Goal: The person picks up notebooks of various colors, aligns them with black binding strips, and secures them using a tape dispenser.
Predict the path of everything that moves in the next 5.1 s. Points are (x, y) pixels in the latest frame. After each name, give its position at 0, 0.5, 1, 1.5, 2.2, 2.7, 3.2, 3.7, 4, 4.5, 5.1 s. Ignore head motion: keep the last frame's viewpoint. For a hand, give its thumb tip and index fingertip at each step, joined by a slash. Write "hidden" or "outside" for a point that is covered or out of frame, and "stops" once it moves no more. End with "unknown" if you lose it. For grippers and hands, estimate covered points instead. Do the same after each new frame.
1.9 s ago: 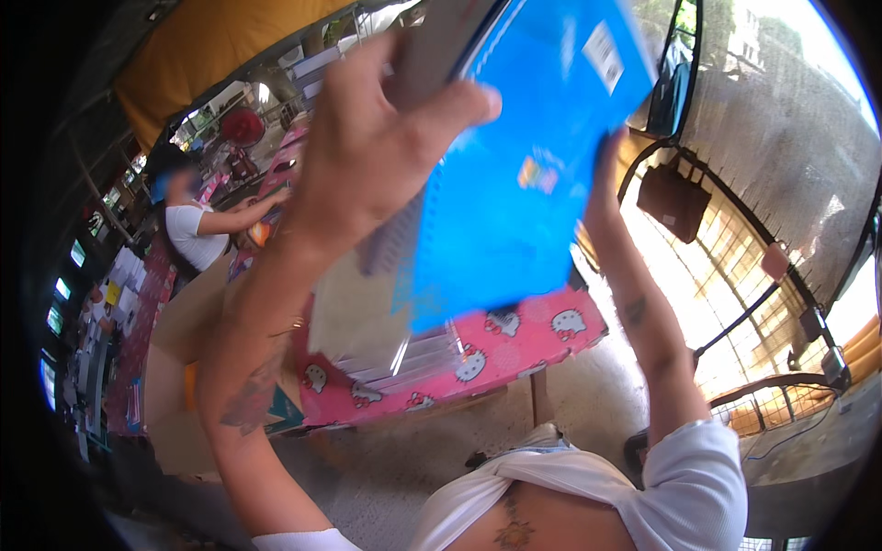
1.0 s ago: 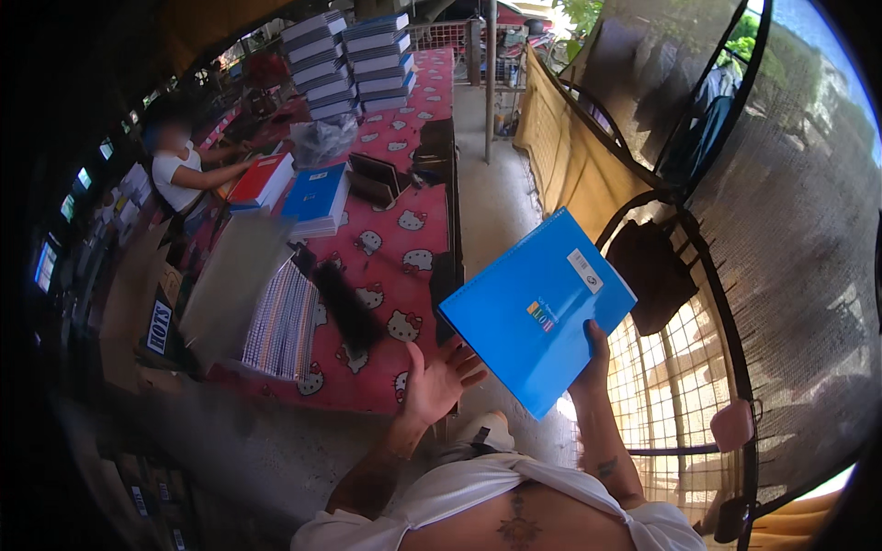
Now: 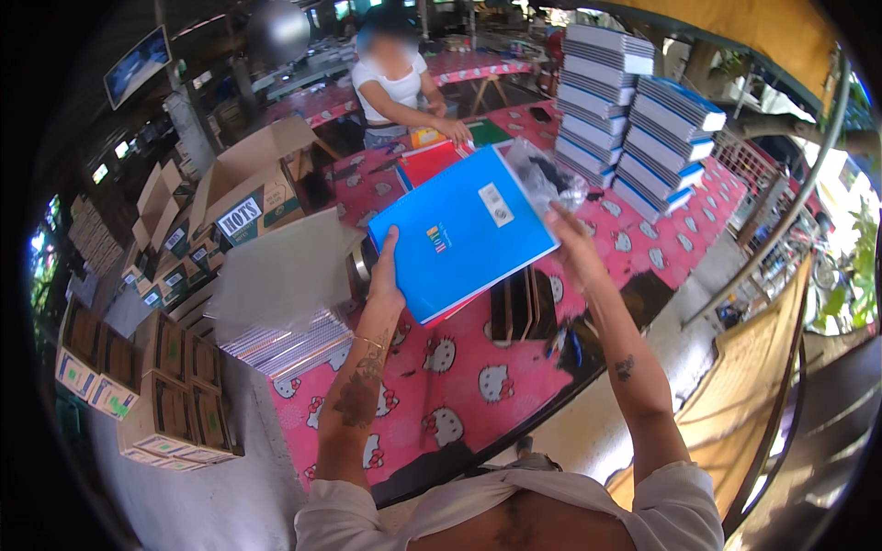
stack of assorted colored notebooks: (462, 234) (446, 250) (471, 233) stops
light blue notebook: (462, 231) (443, 244) (460, 229) (460, 229) (477, 236) (528, 249) (533, 270) (529, 271) (528, 273) (497, 310) (558, 282)
black slotted wooden notebook holder: (522, 304) (520, 303) (509, 319) (542, 325) stops
blue-handled pliers: (562, 342) (562, 342) (557, 347) (554, 357) hidden hidden hidden hidden hidden (573, 270) hidden
black spiral binding coil: hidden hidden (481, 343) (481, 343) (481, 343) (481, 343) (481, 343) (481, 343) (481, 343) (481, 343) (456, 384)
left hand: (388, 225)/(409, 229) (399, 237)/(387, 263) (557, 359)/(551, 347) (465, 272)/(457, 253) (469, 275)/(466, 270) (480, 267)/(463, 246) (484, 294)/(473, 275) (481, 285)/(478, 277) (482, 295)/(474, 280) (452, 345)/(436, 332) (420, 355)/(410, 349)
right hand: (549, 216)/(549, 206) (524, 302)/(507, 291) (512, 333)/(503, 318) (566, 348)/(563, 325) (526, 208)/(498, 239) (567, 265)/(554, 256) (562, 278)/(551, 271) (560, 277)/(549, 274) (561, 279)/(550, 273) (529, 315)/(525, 302) (546, 322)/(543, 294)

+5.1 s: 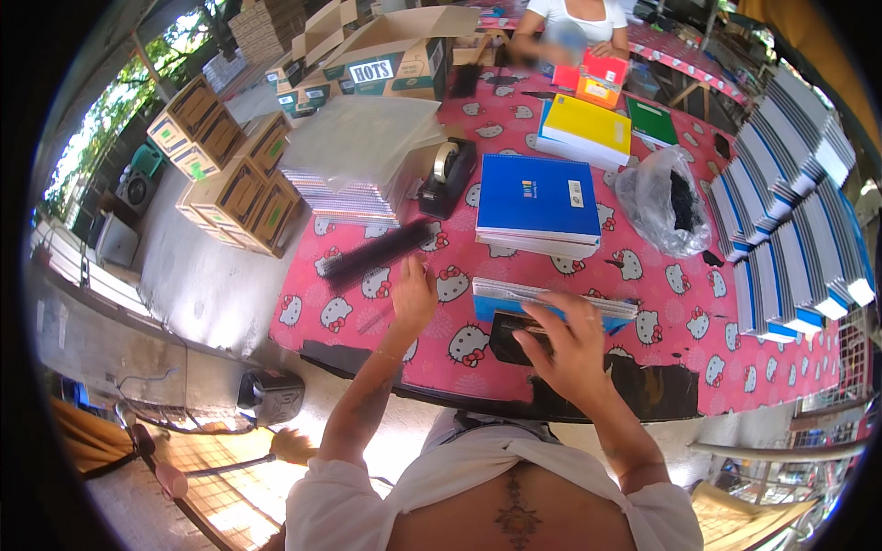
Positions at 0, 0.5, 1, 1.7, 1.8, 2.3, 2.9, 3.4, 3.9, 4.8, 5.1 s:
light blue notebook: (554, 306) (545, 311) (543, 311) (543, 312) (543, 313) (553, 308) (545, 308) (543, 315) (539, 316) (542, 303) (544, 310)
blue-handled pliers: hidden hidden hidden hidden hidden hidden hidden (423, 308) (432, 330) hidden hidden
black spiral binding coil: (383, 314) (425, 289) (434, 291) (425, 283) (425, 286) hidden hidden hidden hidden (439, 284) (442, 284)
left hand: (434, 273)/(430, 261) (470, 308)/(463, 271) (485, 308)/(482, 270) (451, 285)/(453, 272) (451, 284)/(453, 271) (489, 320)/(482, 311) (470, 295)/(471, 286) (440, 305)/(442, 291) (453, 325)/(452, 304) (483, 289)/(473, 271) (479, 296)/(479, 276)
right hand: (528, 333)/(542, 305) (523, 316)/(525, 304) (504, 313)/(500, 294) (494, 282)/(492, 269) (493, 287)/(493, 270) (597, 326)/(613, 303) (508, 323)/(517, 295) (507, 311)/(510, 288) (520, 344)/(521, 335) (519, 312)/(524, 289) (504, 298)/(504, 276)

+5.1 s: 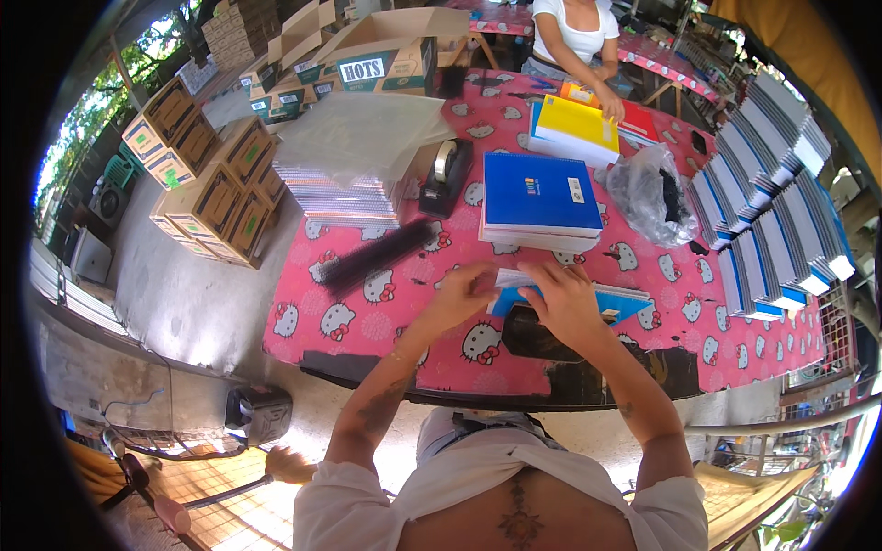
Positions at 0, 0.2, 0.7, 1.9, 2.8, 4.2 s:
blue-handled pliers: hidden hidden hidden (437, 291) (411, 296) (411, 296)
black spiral binding coil: (462, 281) hidden hidden hidden (449, 273) (461, 257)
left hand: (495, 292)/(494, 273) (476, 290)/(471, 261) (510, 304)/(501, 268) (418, 293)/(412, 285) (479, 275)/(478, 267) (507, 267)/(495, 263)
right hand: (526, 291)/(527, 269) (522, 284)/(523, 267) (607, 318)/(627, 297) (520, 292)/(540, 246) (521, 277)/(518, 267) (544, 284)/(538, 274)

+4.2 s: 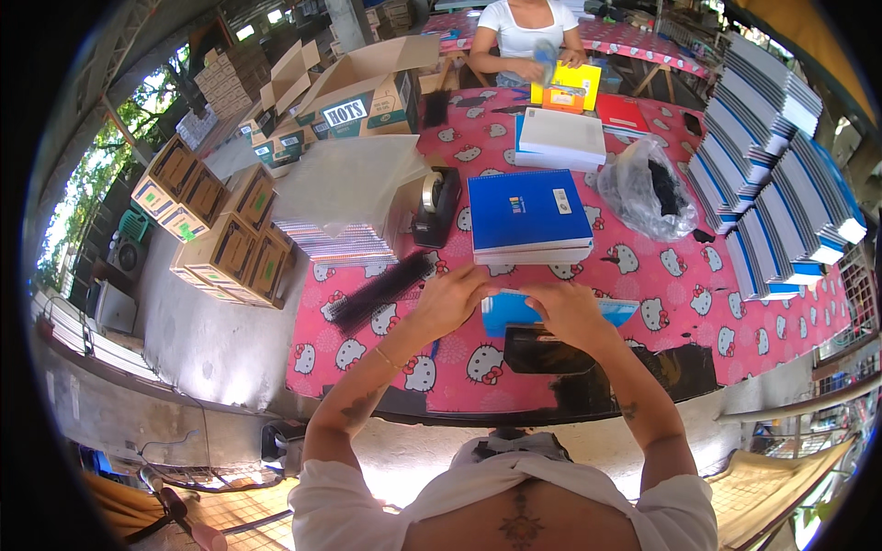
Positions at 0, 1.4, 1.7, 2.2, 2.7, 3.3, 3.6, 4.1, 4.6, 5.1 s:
light blue notebook: (558, 311) (568, 306) (569, 307) (579, 302) (557, 310) (541, 303) (539, 303) (540, 305) (541, 305) (561, 323)
black spiral binding coil: (448, 287) (473, 284) (482, 285) (515, 282) (525, 296) (533, 283) (539, 284) (548, 285) (542, 285) (552, 317)
left hand: (493, 290)/(482, 287) (525, 281)/(495, 234) (530, 300)/(506, 255) (541, 310)/(525, 270) (526, 305)/(520, 292) (552, 317)/(537, 269) (566, 334)/(555, 283) (583, 326)/(577, 274) (590, 352)/(591, 302) (542, 340)/(520, 311)
right hand: (531, 302)/(525, 293) (550, 303)/(547, 293) (552, 307)/(550, 296) (548, 307)/(544, 279) (589, 313)/(589, 281) (583, 317)/(577, 305) (578, 318)/(573, 301) (581, 321)/(573, 303) (579, 322)/(573, 306) (568, 381)/(576, 354)

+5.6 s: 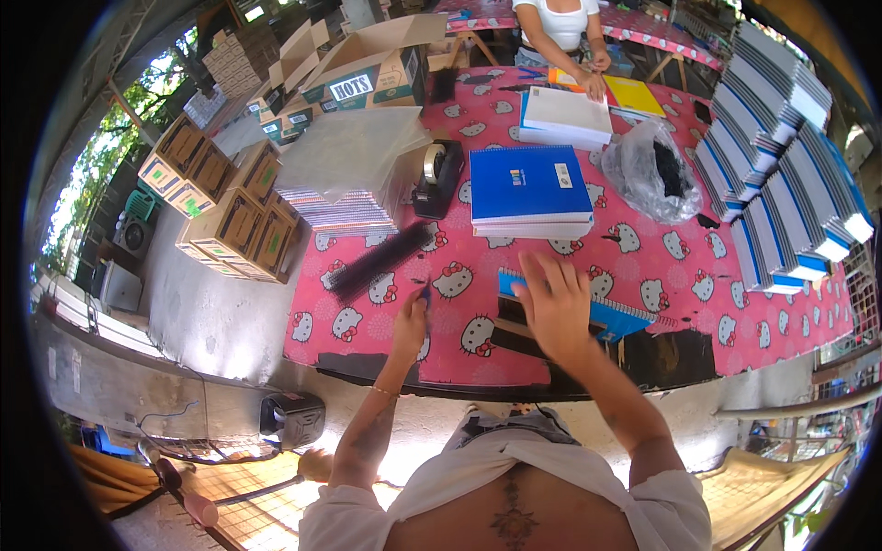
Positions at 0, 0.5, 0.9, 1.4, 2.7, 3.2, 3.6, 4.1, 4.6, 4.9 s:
light blue notebook: (579, 306) (577, 308) (604, 273) (672, 308) stops
dark blue notebook: (531, 183) (531, 183) (531, 183) (531, 180) (544, 173) (599, 296) (578, 297) (539, 301) (554, 302) (555, 302)
blue-handled pliers: (425, 299) (486, 311) (434, 309) (427, 308) stops
black spiral binding coil: (586, 296) (581, 296) (584, 236) (639, 305) stops
black spiral binding coil: hidden hidden hidden hidden hidden hidden hidden (379, 262) (394, 252) (453, 265)
left hand: (432, 303)/(423, 289) (476, 296)/(492, 299) (441, 320)/(446, 305) (521, 214)/(523, 201) (482, 175)/(490, 159) (542, 271)/(547, 261) (526, 279)/(532, 260) (408, 257)/(402, 246) (421, 251)/(415, 235) (481, 288)/(481, 257)
right hand: (522, 286)/(522, 266) (518, 280)/(524, 274) (656, 262)/(663, 256) (626, 272)/(639, 249) (599, 238)/(600, 205) (629, 330)/(637, 317) (605, 331)/(618, 313) (538, 320)/(568, 280) (506, 268)/(510, 263) (508, 272)/(510, 267)

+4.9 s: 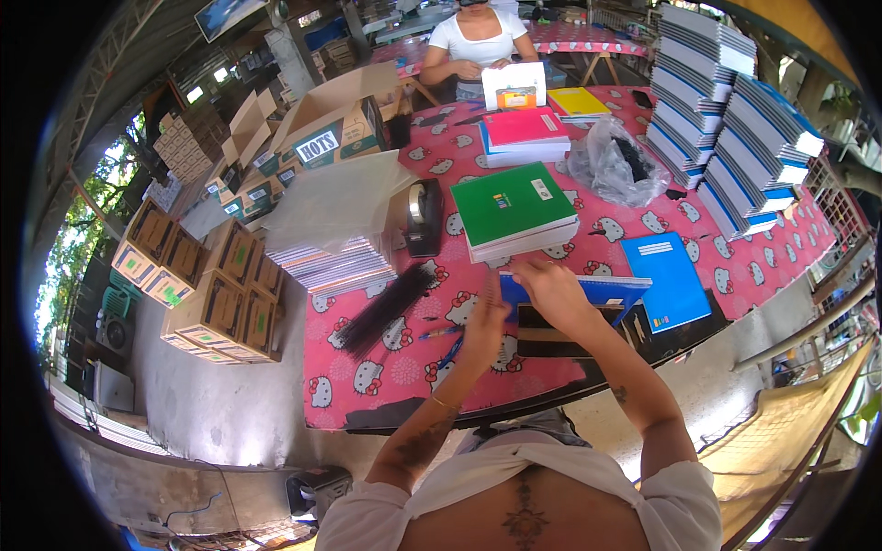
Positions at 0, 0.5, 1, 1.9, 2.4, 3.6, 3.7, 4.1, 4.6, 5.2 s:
black spiral binding coil: (466, 291) (460, 279) (459, 276) (461, 277) (469, 275) (480, 280) (476, 279) (495, 270) (511, 267) (542, 270)
left hand: (498, 305)/(489, 276) (489, 283)/(490, 272) (490, 271)/(482, 279) (496, 276)/(489, 268) (498, 279)/(501, 269) (520, 313)/(498, 275) (523, 313)/(497, 275) (547, 315)/(523, 271) (558, 310)/(538, 263) (542, 277)/(537, 268)
right hand: (521, 281)/(522, 276) (515, 272)/(516, 269) (516, 271)/(517, 269) (518, 277)/(517, 273) (519, 283)/(514, 275) (551, 287)/(539, 268) (564, 284)/(555, 265) (566, 283)/(561, 273) (566, 288)/(559, 269) (593, 303)/(582, 282)

